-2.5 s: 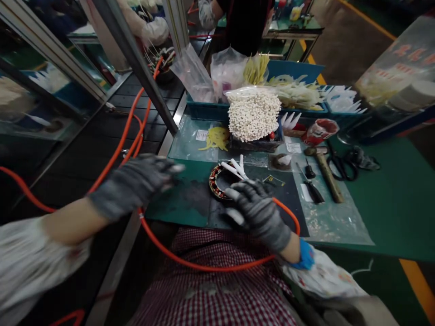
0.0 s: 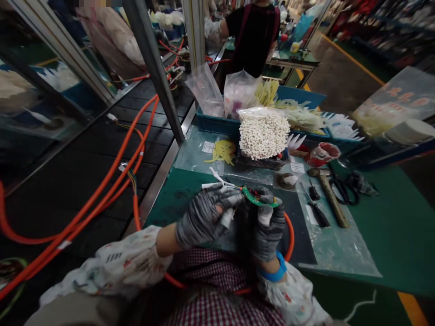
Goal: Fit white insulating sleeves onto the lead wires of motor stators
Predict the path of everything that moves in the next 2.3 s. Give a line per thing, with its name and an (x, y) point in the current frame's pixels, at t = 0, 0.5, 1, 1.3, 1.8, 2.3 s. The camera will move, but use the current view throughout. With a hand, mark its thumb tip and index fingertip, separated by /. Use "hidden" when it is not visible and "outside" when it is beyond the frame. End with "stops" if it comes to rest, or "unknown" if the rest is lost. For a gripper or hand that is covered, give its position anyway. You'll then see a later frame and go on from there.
curved green circuit board: (258, 202) (248, 210) (255, 196) (257, 199) (243, 203) (209, 204)
curved yellow insulating strip: hidden hidden (256, 192) (258, 198) (244, 202) hidden
left hand: (223, 201)/(236, 191) (206, 162)/(207, 155) (227, 196)/(241, 191) (232, 201)/(245, 199) (237, 199)/(235, 196) (218, 194)/(219, 176)
right hand: (263, 201)/(258, 197) (246, 210)/(249, 208) (248, 193)/(242, 188) (252, 197)/(246, 193) (230, 212)/(235, 201) (205, 211)/(207, 201)

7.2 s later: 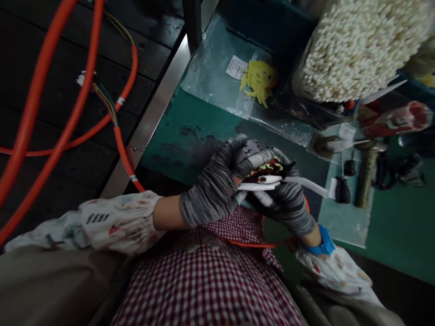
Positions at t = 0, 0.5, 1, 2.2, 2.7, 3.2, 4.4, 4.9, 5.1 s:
motor stator with white-sleeved leads: (262, 172) (259, 159) (242, 148) (242, 149) (237, 152) (239, 151) (239, 150) (242, 155) (239, 149)
orange power cable: (248, 244) (256, 234) (263, 259) (240, 243) (242, 245) (244, 245) (240, 249) (242, 253) (230, 237)
curved green circuit board: hidden (243, 182) hidden (245, 165) hidden hidden hidden (247, 165) (248, 157)
white cable tie: hidden hidden hidden (271, 179) (244, 146) (251, 169) hidden (269, 153) (268, 138)
left hand: (248, 186)/(268, 156) (246, 177)/(267, 141) (233, 155)/(243, 159) (239, 171)/(238, 162) (245, 171)/(245, 161) (243, 171)/(244, 161) (235, 168)/(239, 160) (229, 164)/(234, 164) (237, 167)/(234, 162)

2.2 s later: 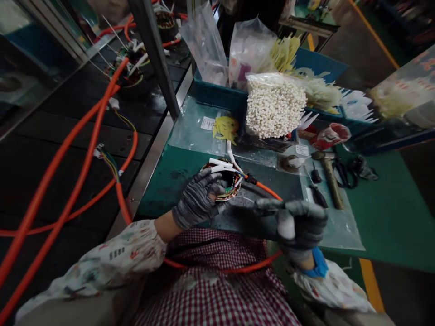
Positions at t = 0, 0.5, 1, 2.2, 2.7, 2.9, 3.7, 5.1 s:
orange power cable: (235, 270) (234, 271) (234, 269) (230, 272) (229, 273) (225, 266) (232, 263) (232, 263)
curved green circuit board: (230, 194) hidden hidden hidden (230, 194) (231, 187) stops
white cable tie: (248, 202) (224, 179) (231, 198) hidden (244, 181) (242, 169) (246, 168) (246, 168)
white cable tie: hidden hidden hidden hidden hidden hidden (266, 222) (238, 216)
left hand: (226, 201)/(223, 192) (229, 199)/(227, 191) (228, 200)/(228, 191) (221, 199)/(223, 191) (216, 196)/(219, 196) (224, 197)/(220, 193) (225, 202)/(222, 195) (226, 203)/(221, 195)
right hand: (275, 207)/(260, 209) (227, 187)/(226, 181) (228, 189)/(225, 188) (230, 168)/(229, 155) (222, 161)/(217, 151) (245, 129)/(250, 123) (290, 185)/(293, 180) (273, 238)/(252, 236)

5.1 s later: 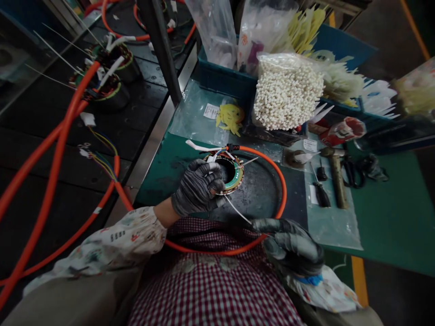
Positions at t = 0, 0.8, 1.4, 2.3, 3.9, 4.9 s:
motor stator with white-sleeved leads: (226, 172) (227, 173) (227, 172) (225, 174) (222, 172) (233, 190)
orange power cable: (228, 253) (228, 253) (228, 253) (228, 253) (228, 253) (235, 257)
curved green circuit board: (235, 178) (236, 179) (236, 178) hidden (235, 175) (241, 199)
white cable tie: (249, 161) (250, 162) (251, 161) (251, 161) (246, 159) (253, 215)
white cable tie: (237, 210) (239, 211) (237, 208) (229, 196) hidden (232, 231)
small grey-handled tool: hidden hidden hidden hidden (299, 160) (270, 191)
left hand: (226, 196)/(222, 187) (226, 195)/(222, 186) (224, 195)/(222, 186) (225, 194)/(226, 182) (218, 167)/(216, 159) (225, 205)/(233, 184)
right hand: (273, 235)/(251, 230) (272, 239)/(246, 231) (258, 230)/(240, 225) (228, 187)/(223, 184) (298, 159)/(303, 161) unknown

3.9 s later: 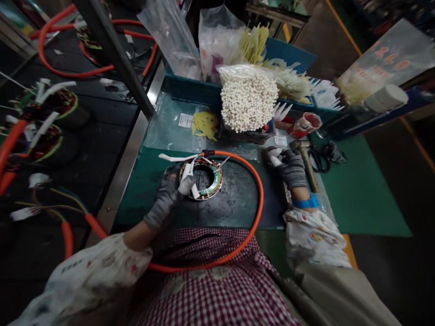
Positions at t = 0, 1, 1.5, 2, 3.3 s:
motor stator with white-sleeved leads: (203, 178) (212, 194) (217, 197) (232, 183) (228, 187)
orange power cable: (221, 261) (226, 260) (227, 261) (230, 265) (232, 265)
curved green circuit board: (215, 179) (221, 202) hidden hidden hidden
white cable tie: (224, 162) (234, 215) (222, 233) (237, 216) (243, 212)
small grey-handled tool: (273, 156) (251, 189) (234, 214) (251, 199) (278, 146)
left hand: (197, 174)/(196, 167) (205, 210)/(213, 188) (219, 205)/(227, 185) (251, 171)/(243, 171) (228, 191)/(238, 169)

